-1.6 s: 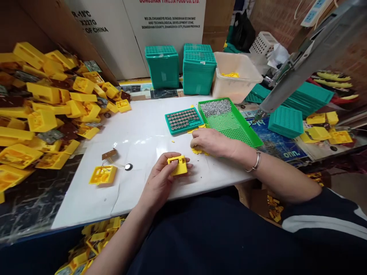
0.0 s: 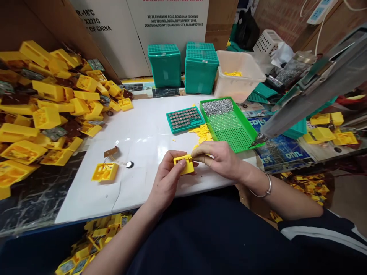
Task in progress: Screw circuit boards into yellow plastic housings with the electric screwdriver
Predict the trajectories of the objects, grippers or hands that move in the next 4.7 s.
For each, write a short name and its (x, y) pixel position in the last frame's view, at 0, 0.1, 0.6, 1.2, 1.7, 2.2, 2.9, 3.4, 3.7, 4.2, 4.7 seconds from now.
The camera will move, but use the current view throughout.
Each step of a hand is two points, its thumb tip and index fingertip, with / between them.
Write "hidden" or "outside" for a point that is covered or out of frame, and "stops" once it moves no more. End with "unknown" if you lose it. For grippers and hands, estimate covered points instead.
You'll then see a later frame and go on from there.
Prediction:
grey electric screwdriver: (315, 88) (315, 88) (315, 88) (315, 88) (315, 88) (315, 88) (278, 68) (276, 72) (282, 69) (288, 72) (271, 81)
yellow plastic housing: (184, 164) (182, 161) (183, 165) (191, 161) (194, 164) (196, 163) (201, 164) (200, 164) (199, 162) stops
small yellow battery cover: hidden hidden hidden (191, 160) (194, 162) (196, 160) (200, 160) (200, 160) (198, 157) stops
left hand: (185, 160)/(185, 154) (184, 159)/(184, 153) (187, 159)/(188, 156) (196, 166)/(196, 157) (198, 168)/(199, 159) (200, 166)/(201, 159) (210, 158)/(205, 158) (209, 158)/(205, 157) (201, 157)/(202, 154) stops
right hand: (194, 158)/(191, 158) (195, 156)/(192, 153) (197, 168)/(196, 169) (196, 161)/(191, 153) (194, 164)/(192, 158) (231, 137)/(239, 120) (248, 89)/(247, 84) (245, 91)/(246, 88) (249, 88)/(251, 83) (218, 123)/(216, 124) (200, 133)/(202, 127)

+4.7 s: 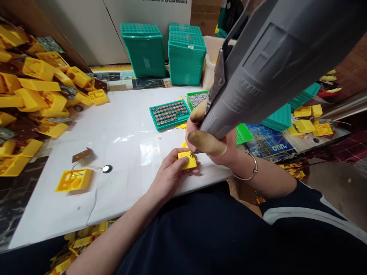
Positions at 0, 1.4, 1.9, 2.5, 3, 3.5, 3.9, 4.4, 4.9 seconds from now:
grey electric screwdriver: (267, 65) (256, 62) stops
yellow plastic housing: (75, 180) (75, 180) (83, 181) (163, 172) (167, 164) (161, 171) (164, 160) (166, 161) (169, 166)
small circuit board with wired buzzer: (81, 156) (81, 156) (87, 158) (159, 156) (172, 148) (174, 156) (177, 166) (169, 183) (168, 169)
left hand: (190, 157)/(192, 152) (37, 202)/(60, 187) (94, 188)/(86, 171) (170, 179)/(162, 165) (178, 172)/(171, 155) (170, 173)/(168, 159) (171, 166)/(168, 152) (171, 165)/(168, 150) (168, 164)/(174, 154)

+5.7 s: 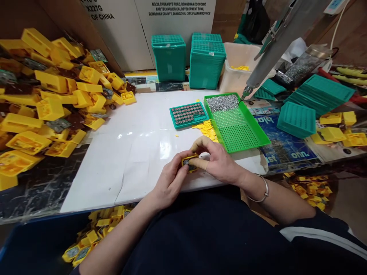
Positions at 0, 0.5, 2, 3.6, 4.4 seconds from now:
grey electric screwdriver: (280, 42) (281, 43) (299, 61) (322, 60) (316, 32)
yellow plastic housing: (190, 162) (197, 161) (204, 158) (204, 155) (183, 157)
small circuit board with wired buzzer: (188, 163) (197, 161) (204, 157) (204, 155) hidden
left hand: (188, 165)/(194, 154) (196, 159)/(200, 152) (205, 156)/(206, 149) (206, 155)/(206, 148) (177, 151)/(185, 150)
right hand: (188, 161)/(192, 155) (260, 89)/(262, 59) (264, 80)/(264, 85) (255, 100)/(221, 109) (191, 116)/(191, 121)

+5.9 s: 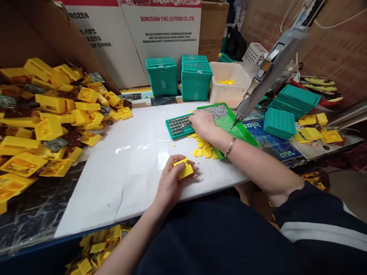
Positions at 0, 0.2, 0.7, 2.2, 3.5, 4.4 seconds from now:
grey electric screwdriver: (271, 69) (271, 69) (271, 69) (271, 69) (271, 69) (269, 80)
yellow plastic housing: (184, 169) (184, 167) (179, 163) (184, 168) (195, 167) (202, 166)
small yellow battery cover: hidden hidden hidden hidden (194, 162) (201, 162)
left hand: (185, 162)/(185, 159) (185, 162)/(183, 158) (189, 167)/(182, 156) (186, 162)/(188, 159) (198, 160)/(199, 159) (208, 161)/(205, 160)
right hand: (192, 122)/(191, 124) (190, 123)/(189, 125) (184, 160)/(184, 162) (197, 167)/(194, 168) unknown

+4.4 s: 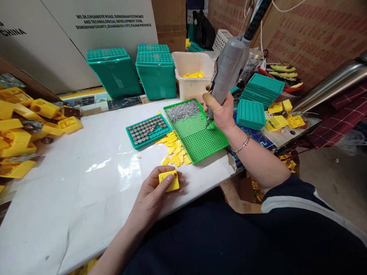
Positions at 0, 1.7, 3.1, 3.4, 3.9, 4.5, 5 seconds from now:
grey electric screwdriver: (227, 73) hidden (220, 76) stops
yellow plastic housing: (169, 181) (156, 187) hidden hidden hidden hidden hidden
yellow plastic housing: hidden hidden (115, 214) (115, 216) (125, 189) (131, 197) (130, 202)
small circuit board with wired buzzer: hidden hidden (125, 195) (125, 195) (97, 186) (141, 181) (139, 181)
small yellow battery cover: (168, 176) (154, 181) hidden hidden hidden hidden hidden
left hand: (174, 174)/(174, 171) (158, 182)/(159, 177) (105, 231)/(111, 227) (112, 231)/(110, 220) (130, 199)/(118, 190) (142, 196)/(130, 196) (140, 209)/(135, 193)
right hand: (202, 92)/(207, 92) (166, 176)/(171, 163) unknown

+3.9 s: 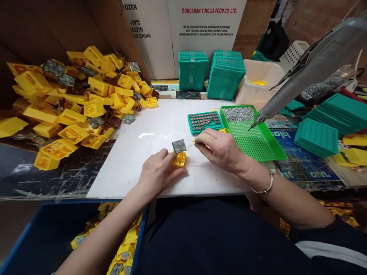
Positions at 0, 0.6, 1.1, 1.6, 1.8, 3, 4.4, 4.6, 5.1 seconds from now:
yellow plastic housing: (179, 159) (184, 167) (185, 169) (204, 165) (205, 163) (196, 155) (202, 164) (204, 163) (205, 165)
small circuit board with wired buzzer: (179, 146) (196, 157) (197, 156) (213, 152) (212, 154) (207, 167) (203, 162) (204, 161) (207, 163)
left hand: (182, 168)/(175, 158) (192, 169)/(182, 165) (191, 178)/(188, 164) (212, 175)/(207, 160) (214, 172)/(209, 157) (198, 152)/(197, 147) (203, 165)/(206, 153) (203, 166)/(207, 155) (204, 164)/(209, 155)
right hand: (197, 143)/(195, 144) (209, 178)/(205, 177) (208, 171)/(206, 171) (209, 170)/(207, 169) (208, 167)/(210, 166) (206, 181)/(201, 155) (205, 161)/(203, 159) (205, 163)/(207, 155) (207, 164)/(207, 151)

